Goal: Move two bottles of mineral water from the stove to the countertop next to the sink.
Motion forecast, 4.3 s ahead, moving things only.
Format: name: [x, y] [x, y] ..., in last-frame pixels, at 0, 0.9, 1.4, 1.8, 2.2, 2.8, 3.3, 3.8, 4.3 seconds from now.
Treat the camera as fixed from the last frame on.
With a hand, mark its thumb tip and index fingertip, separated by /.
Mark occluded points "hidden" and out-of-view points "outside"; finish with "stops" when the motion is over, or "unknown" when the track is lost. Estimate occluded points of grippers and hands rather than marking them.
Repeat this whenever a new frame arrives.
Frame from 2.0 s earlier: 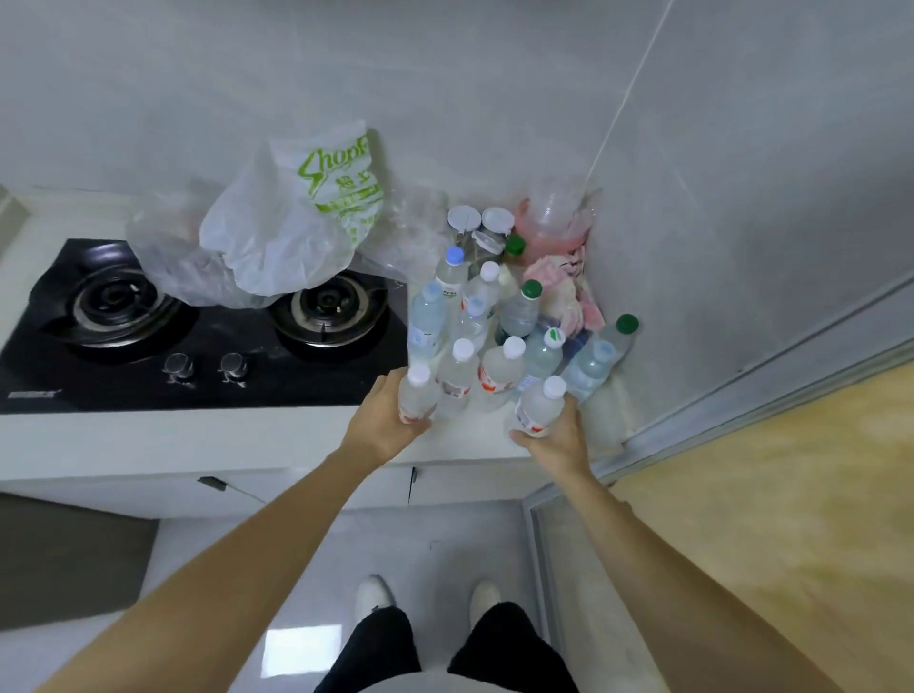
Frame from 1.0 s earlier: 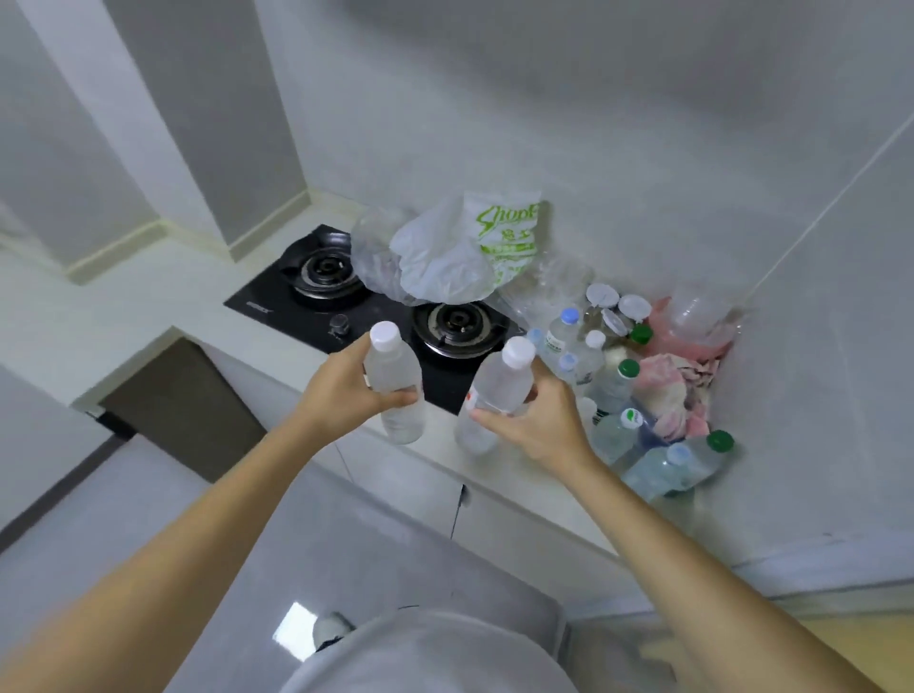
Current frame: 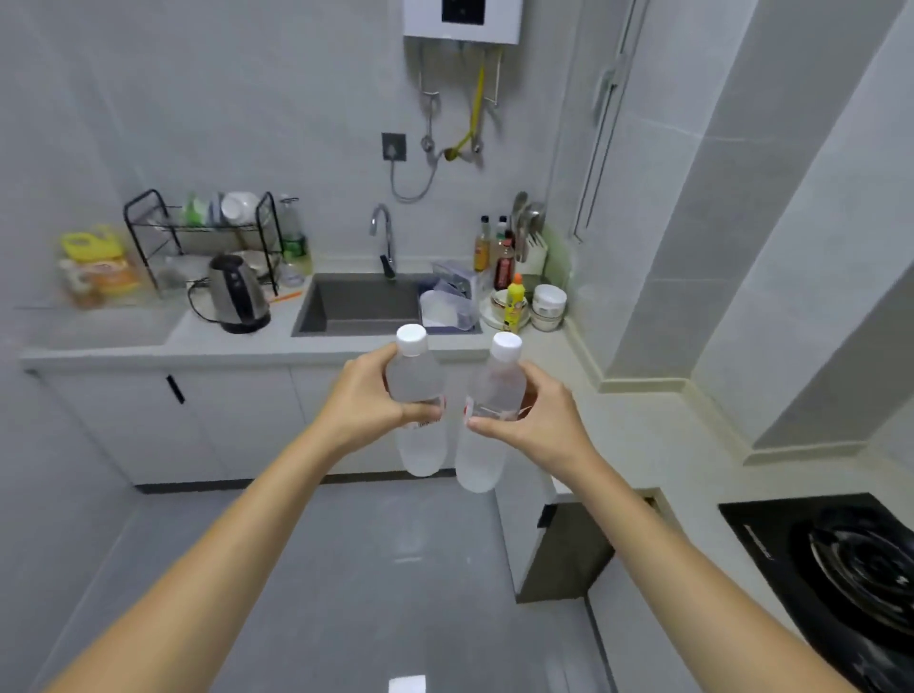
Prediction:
white-capped water bottle with red label: [417, 402] [106, 303] [36, 244] [46, 221] [84, 233] [123, 264] [126, 263] [120, 263] [114, 259]
white-capped water bottle with red label: [491, 413] [174, 286] [99, 241] [99, 225] [128, 240] [157, 270] [162, 276] [156, 272] [154, 272]
left hand: [441, 413]/[423, 375] [126, 300]/[100, 286] [58, 247]/[35, 233] [64, 223]/[48, 217] [99, 240]/[92, 233] [131, 276]/[133, 262] [136, 275]/[134, 262] [115, 268]/[134, 258] [122, 263]/[121, 255]
right hand: [467, 419]/[492, 375] [159, 288]/[161, 266] [78, 239]/[91, 224] [78, 222]/[94, 209] [109, 240]/[127, 231] [138, 271]/[157, 261] [142, 279]/[161, 266] [157, 266]/[147, 257] [151, 265]/[151, 257]

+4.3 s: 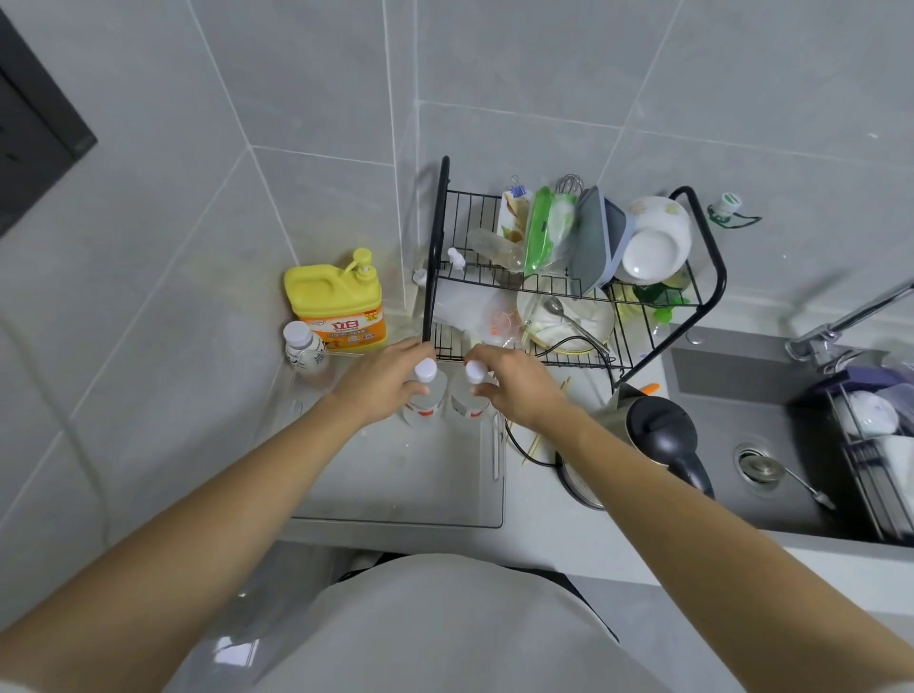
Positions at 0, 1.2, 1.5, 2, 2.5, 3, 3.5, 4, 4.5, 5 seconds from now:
left hand: [426, 388]/[424, 369] [446, 377]/[440, 352] [441, 389]/[438, 357] [482, 343]/[465, 288] [677, 384]/[681, 298] outside unknown
right hand: [475, 388]/[472, 366] [469, 378]/[482, 356] [470, 389]/[483, 361] [507, 344]/[523, 300] [746, 416]/[802, 365] outside unknown

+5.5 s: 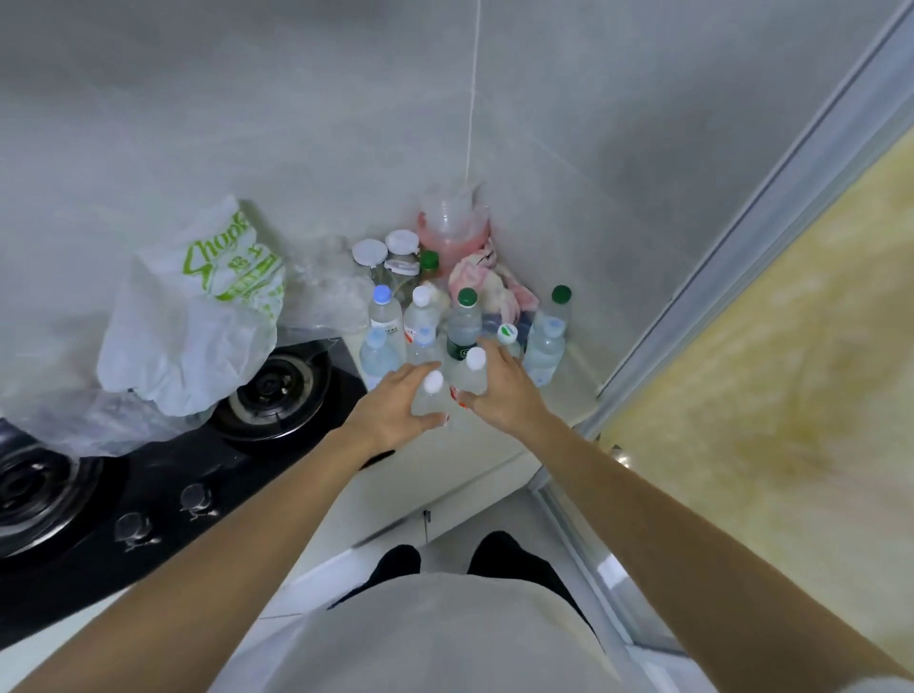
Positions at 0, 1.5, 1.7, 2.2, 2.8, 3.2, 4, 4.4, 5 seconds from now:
white-capped water bottle with red label: [431, 400] [347, 486] [244, 576] hidden hidden hidden hidden hidden hidden
white-capped water bottle with red label: [470, 379] [406, 418] [321, 470] outside hidden hidden hidden hidden hidden
left hand: [447, 417]/[438, 363] [387, 482]/[342, 453] [283, 568]/[198, 553] unknown
right hand: [453, 395]/[473, 345] [416, 426]/[398, 385] [319, 493]/[286, 432] unknown

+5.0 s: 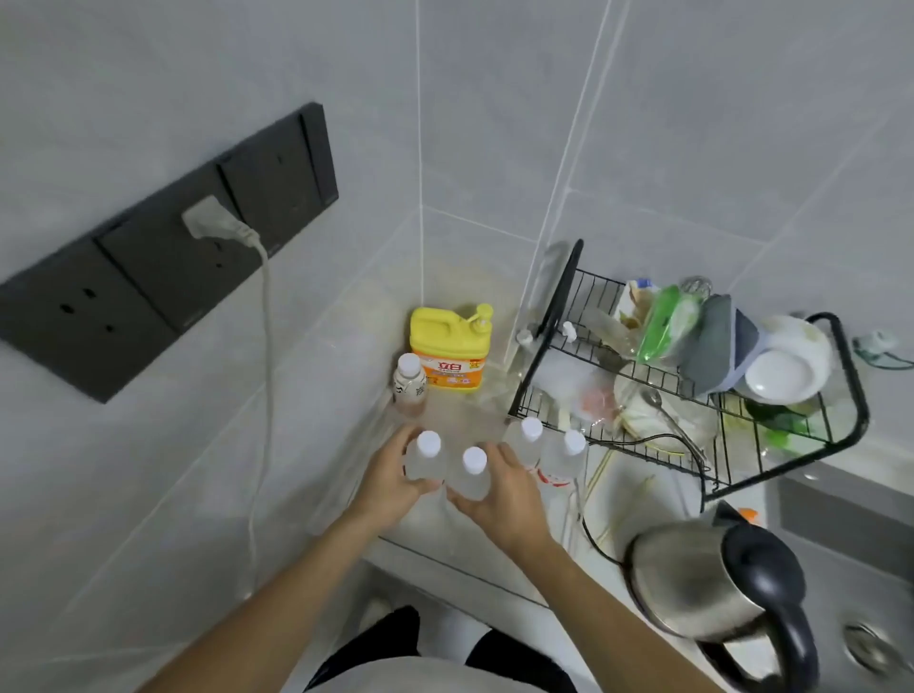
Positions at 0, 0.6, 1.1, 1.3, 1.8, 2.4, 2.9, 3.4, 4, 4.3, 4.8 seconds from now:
white-capped water bottle with red label: [424, 463] [428, 469] [437, 436] [439, 427] [441, 425] [438, 428] [447, 428] [448, 431] [448, 425] stops
white-capped water bottle with red label: [470, 479] [472, 490] [473, 446] [477, 433] [479, 433] stops
left hand: [442, 486]/[435, 441] [443, 480]/[441, 451] [445, 430]/[434, 425] [455, 412]/[446, 406] [461, 403]/[449, 394] [439, 408]/[447, 408] [450, 409]/[453, 396] [446, 432]/[456, 401] stops
right hand: [447, 493]/[469, 456] [455, 487]/[473, 459] [466, 438]/[485, 419] [474, 418]/[488, 396] [477, 424]/[495, 407] [479, 433]/[488, 406] [481, 429]/[491, 406] [482, 427]/[491, 406] [488, 439]/[498, 407] [525, 454]/[531, 424] [524, 454]/[531, 429]

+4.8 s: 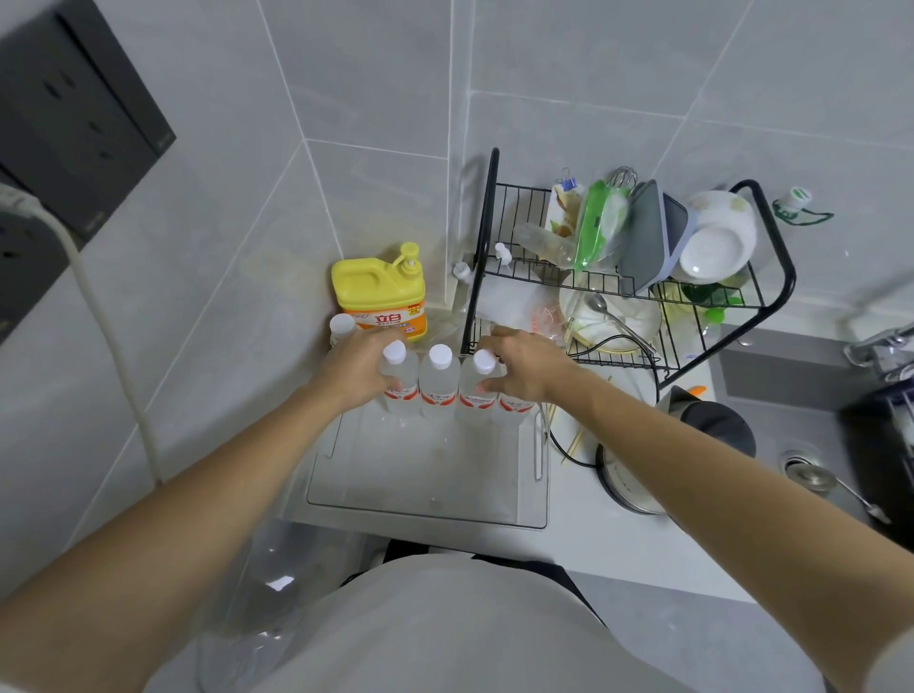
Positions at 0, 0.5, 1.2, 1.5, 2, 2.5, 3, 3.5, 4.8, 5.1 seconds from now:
left hand: [399, 393]/[400, 355] [435, 360]/[412, 311] outside outside unknown
right hand: [481, 390]/[484, 364] [521, 375]/[529, 336] outside outside unknown

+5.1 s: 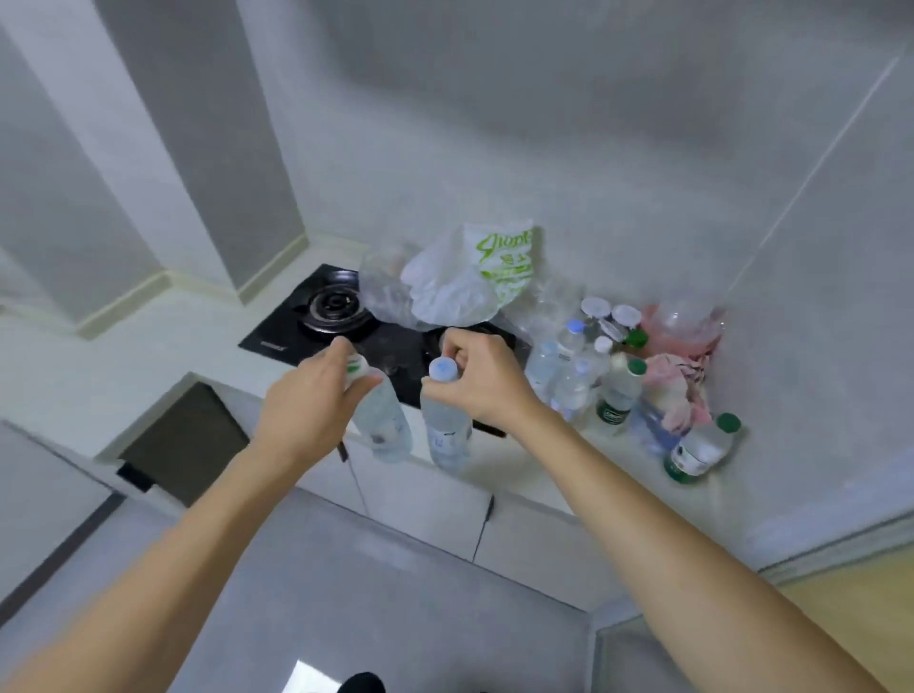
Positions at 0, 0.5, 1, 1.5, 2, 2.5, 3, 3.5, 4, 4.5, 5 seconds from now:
bluish water bottle with white and green cap: [376, 409] outside outside hidden hidden hidden hidden hidden hidden hidden hidden
bluish water bottle with light blue cap: [447, 416] outside outside outside hidden hidden hidden outside outside outside outside
left hand: [378, 368]/[347, 367] outside outside unknown
right hand: [432, 385]/[460, 374] outside outside unknown

